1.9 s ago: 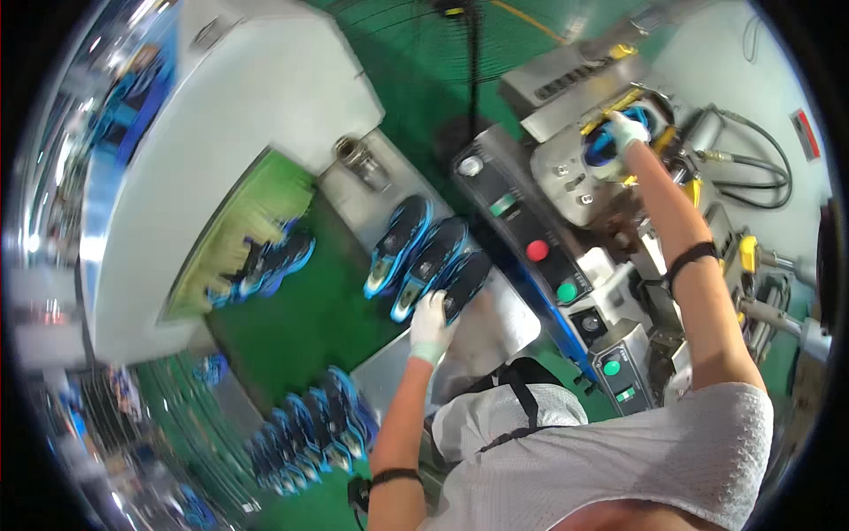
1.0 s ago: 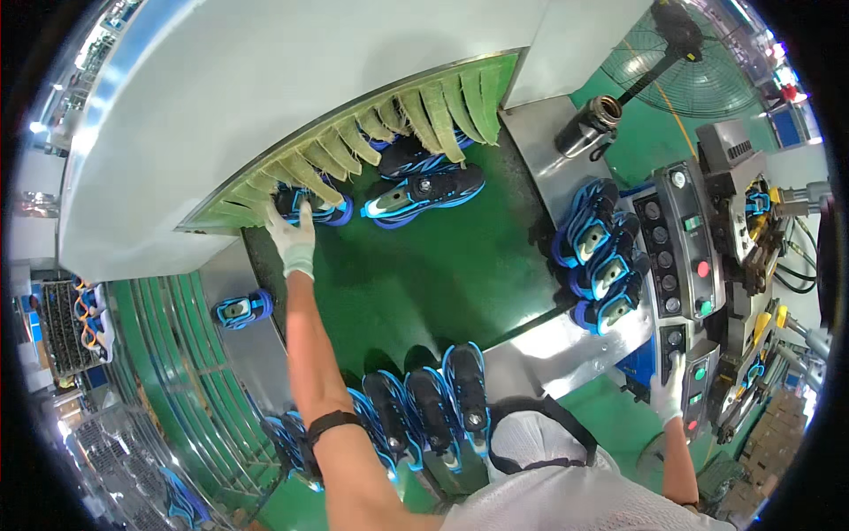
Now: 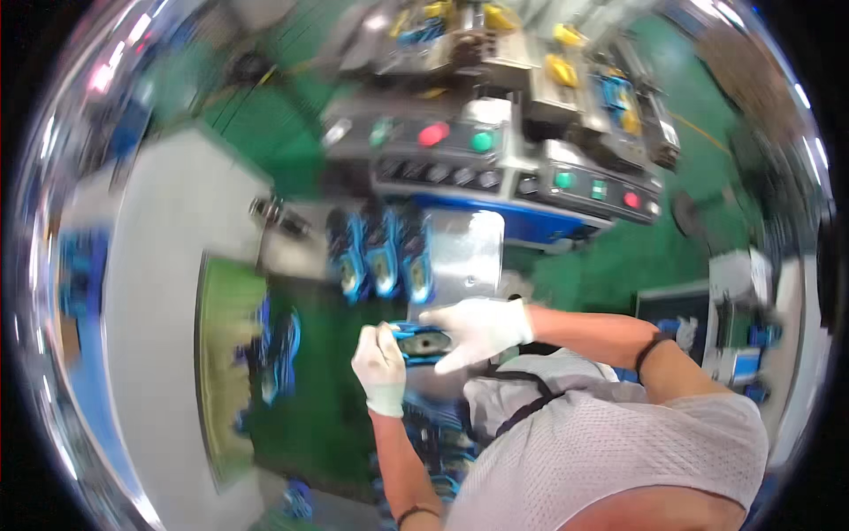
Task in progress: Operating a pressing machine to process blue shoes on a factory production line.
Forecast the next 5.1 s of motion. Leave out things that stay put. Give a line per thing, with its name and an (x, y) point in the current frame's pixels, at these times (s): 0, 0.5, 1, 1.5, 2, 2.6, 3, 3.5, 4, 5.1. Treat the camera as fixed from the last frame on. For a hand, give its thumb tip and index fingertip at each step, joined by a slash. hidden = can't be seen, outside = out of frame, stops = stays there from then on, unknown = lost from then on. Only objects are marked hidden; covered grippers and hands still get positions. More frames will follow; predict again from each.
black and blue sneaker: (415, 259) (415, 259) (415, 259) (415, 259) (415, 259) (415, 259) (413, 252) (536, 285) (727, 314) hidden
black and blue sneaker: (417, 344) (597, 234) (661, 244) (636, 111) (600, 102) (620, 79) stops
black and blue sneaker: (616, 96) (616, 96) (595, 96) (580, 150) (459, 264) (461, 250) (446, 253) (577, 291) (735, 379) (763, 334)
left hand: (381, 328)/(391, 334) (620, 112)/(617, 93) (592, 94)/(577, 76) (553, 168)/(534, 151) (463, 306)/(432, 285) (466, 274)/(431, 258) (430, 280)/(402, 264) (532, 301)/(515, 288) (715, 312)/(718, 293) (355, 326)/(358, 333)
right hand: (441, 369)/(435, 326) (652, 237)/(636, 229) (693, 250)/(681, 243) (640, 100)/(633, 102) (590, 97)/(595, 101) (534, 220)/(544, 181) (439, 278)/(462, 260) (582, 300)/(584, 299) (727, 389)/(725, 395) (598, 295)/(596, 289)

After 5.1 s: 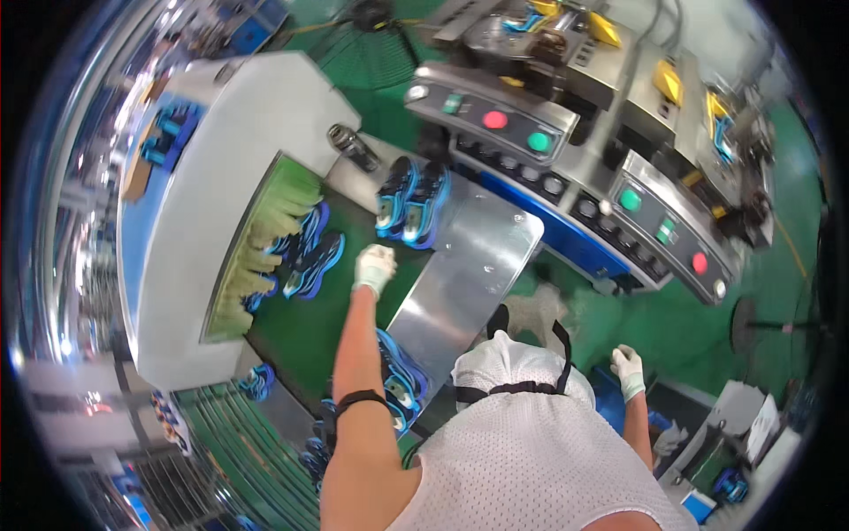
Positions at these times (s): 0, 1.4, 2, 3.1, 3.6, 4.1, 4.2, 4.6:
black and blue sneaker: (525, 21) (525, 21) (525, 21) (436, 78) (426, 285) (403, 347) (403, 341) (395, 330)
black and blue sneaker: (314, 265) (445, 215) (642, 137) (509, 42) (530, 59) (487, 61) (498, 23) (498, 23)
left hand: (369, 263)/(370, 269) (427, 175)/(433, 149) (484, 46)/(458, 33) (403, 111)/(403, 111) (405, 324)/(400, 325) (429, 374)/(407, 375) (428, 366)/(403, 369) (421, 345)/(421, 340)
right hand: (605, 346)/(608, 340) (503, 214)/(472, 210) (670, 189)/(633, 159) (529, 52)/(525, 53) (507, 68)/(513, 66) (481, 55)/(490, 46) (484, 103)/(490, 75) (530, 196)/(528, 157)

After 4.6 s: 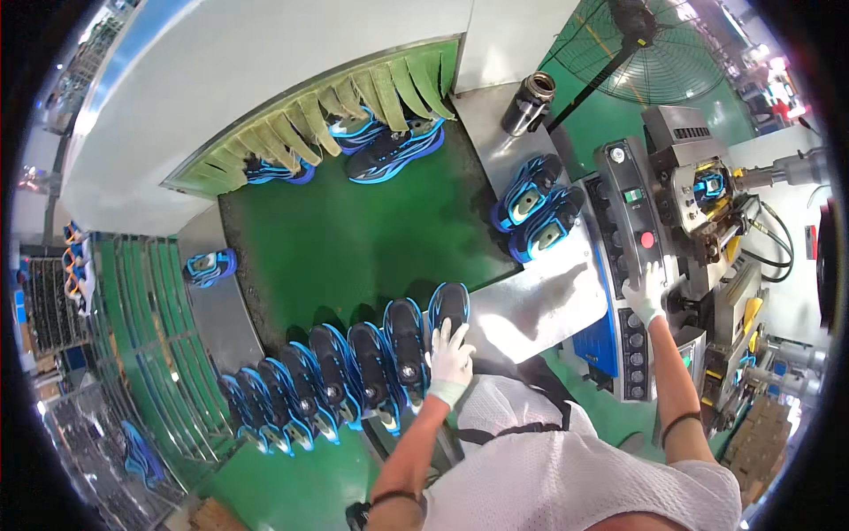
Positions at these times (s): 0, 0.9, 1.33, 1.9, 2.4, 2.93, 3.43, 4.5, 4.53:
black and blue sneaker: (744, 368) (744, 368) (744, 368) (744, 368) (718, 346) (712, 370) (586, 296) (578, 282) (582, 283)
black and blue sneaker: (280, 170) (291, 172) (497, 282) (687, 428) (679, 471) (728, 393) (715, 349) (739, 359) (739, 359)
left hand: (466, 356)/(469, 352) (266, 172)/(254, 170) (457, 272)/(454, 262) (723, 376)/(737, 361) (708, 346)/(717, 326) (691, 351)/(690, 330) (549, 313)/(549, 278) (560, 219)/(561, 218) (564, 219)/(563, 218)
right hand: (626, 293)/(648, 266) (577, 404)/(592, 395) (529, 349)/(542, 317) (660, 435)/(652, 423) (651, 481)/(647, 469) (725, 391)/(722, 386) (715, 338)/(711, 346) (575, 300)/(581, 281) (576, 300)/(579, 282)

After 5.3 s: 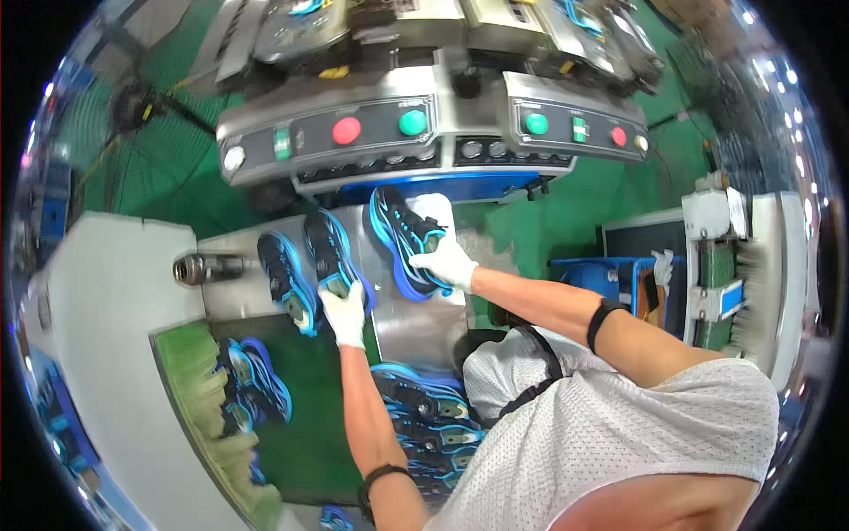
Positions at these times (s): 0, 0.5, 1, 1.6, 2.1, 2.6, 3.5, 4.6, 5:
black and blue sneaker: (407, 243) (658, 267) (727, 337) (752, 330) (752, 330) (752, 330) (752, 330) hidden hidden
black and blue sneaker: (308, 7) (308, 7) (308, 7) (308, 7) (308, 7) (308, 7) (308, 7) (268, 58) (375, 336)
black and blue sneaker: (337, 262) (627, 249) (750, 271) (762, 260) (762, 260) (762, 260) (762, 260) hidden hidden
black and blue sneaker: (263, 380) (263, 380) (263, 380) (263, 380) (263, 380) (251, 371) (408, 180) (436, 9) (319, 25)
left hand: (358, 283)/(326, 279) (586, 276)/(574, 259) (725, 264)/(729, 242) (622, 262)/(616, 253) (293, 421)/(284, 424) (273, 377)/(252, 384) (293, 173)/(254, 112) (256, 86)/(216, 86) (390, 347)/(365, 367)
right hand: (411, 260)/(420, 248) (650, 285)/(642, 277) (721, 337)/(720, 354) (684, 254)/(682, 242) (559, 253)/(557, 244) (532, 263)/(531, 249) (441, 218)/(408, 186) (464, 32)/(439, 34) (304, 25)/(313, 25)

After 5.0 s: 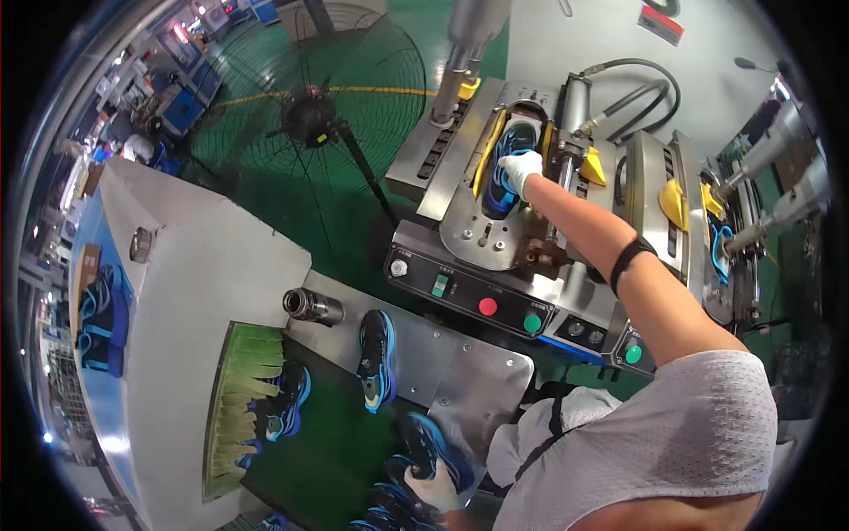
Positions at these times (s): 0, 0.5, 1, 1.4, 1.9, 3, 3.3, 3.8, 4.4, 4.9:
black and blue sneaker: (435, 451) (426, 448) (433, 461) (433, 461) (443, 438) (412, 364) stops
black and blue sneaker: (720, 248) (720, 248) (720, 248) (720, 248) (720, 248) (720, 248) (701, 258) (683, 254) (537, 418) (463, 386)
black and blue sneaker: (511, 166) (528, 144) (505, 150) stops
black and blue sneaker: hidden (251, 443) (251, 443) (251, 443) (260, 458) (627, 423) (710, 414) (726, 406) (677, 242) (705, 260)
left hand: (441, 462)/(413, 466) (452, 461)/(425, 472) (383, 475)/(361, 472) (265, 475)/(250, 479) (251, 469)/(245, 468) (661, 393)/(680, 367) (692, 262)/(681, 232) (669, 248)/(666, 234) (493, 446)/(474, 417) (462, 411)/(433, 393)
right hand: (498, 159)/(505, 159) (497, 135)/(505, 139) (529, 322)/(537, 282) (477, 452)/(488, 416) (448, 447)/(462, 421) (632, 428)/(630, 405) (701, 441)/(702, 413) (709, 424)/(714, 401) (672, 231)/(675, 225) (657, 263)/(680, 244)

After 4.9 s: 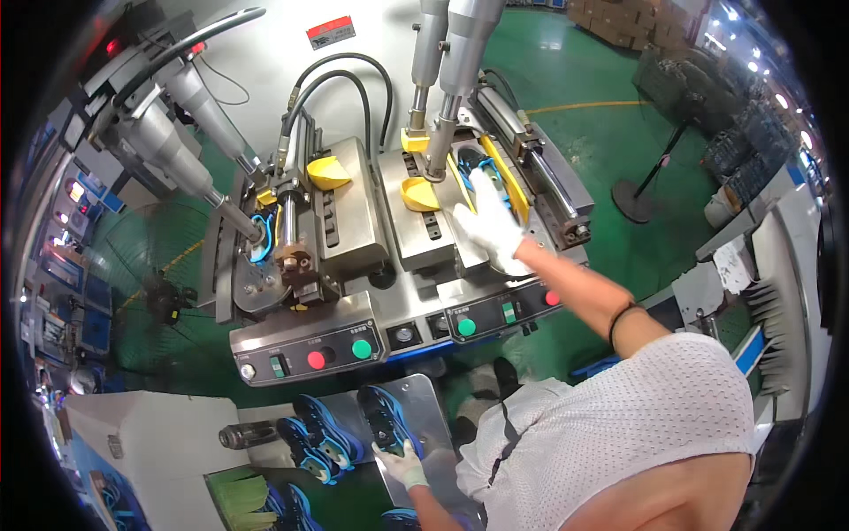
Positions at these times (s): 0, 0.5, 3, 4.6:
black and blue sneaker: (297, 510) (297, 510) (297, 510) (365, 427)
left hand: (409, 443)/(375, 442) (380, 451)/(354, 447) (349, 480)/(351, 479) (320, 444)/(296, 424)
right hand: (461, 216)/(477, 182) (440, 398)/(446, 355) (561, 375)/(558, 363) (381, 423)/(367, 429)

